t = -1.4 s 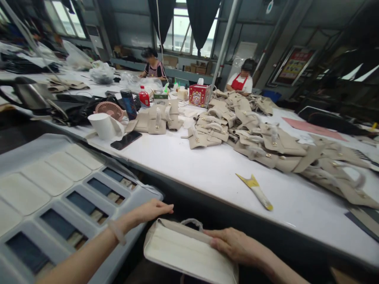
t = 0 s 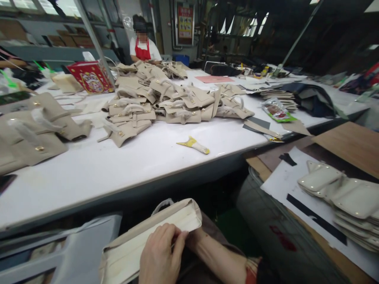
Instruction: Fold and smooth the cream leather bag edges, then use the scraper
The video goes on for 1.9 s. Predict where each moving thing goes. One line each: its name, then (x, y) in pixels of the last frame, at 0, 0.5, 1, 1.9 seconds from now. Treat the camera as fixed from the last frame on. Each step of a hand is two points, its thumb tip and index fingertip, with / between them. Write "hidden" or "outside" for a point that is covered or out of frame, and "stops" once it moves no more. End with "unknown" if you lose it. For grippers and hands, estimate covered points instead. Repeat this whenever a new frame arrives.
left hand: (183, 232)/(179, 243) (182, 228)/(179, 239) (182, 230)/(180, 240) (167, 248)/(167, 253)

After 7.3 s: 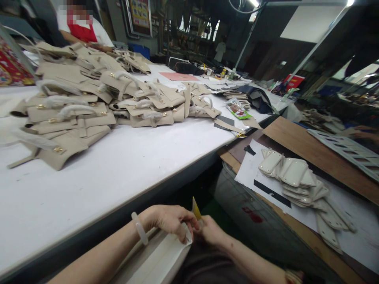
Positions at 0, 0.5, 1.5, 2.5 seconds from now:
cream leather bag: (159, 259) (161, 259) (157, 259) (153, 264)
yellow scraper with white handle: hidden (201, 261) (184, 253) (196, 228)
left hand: (184, 248)/(200, 235) (189, 246)/(200, 227) (188, 241)/(200, 206) (179, 219)/(183, 219)

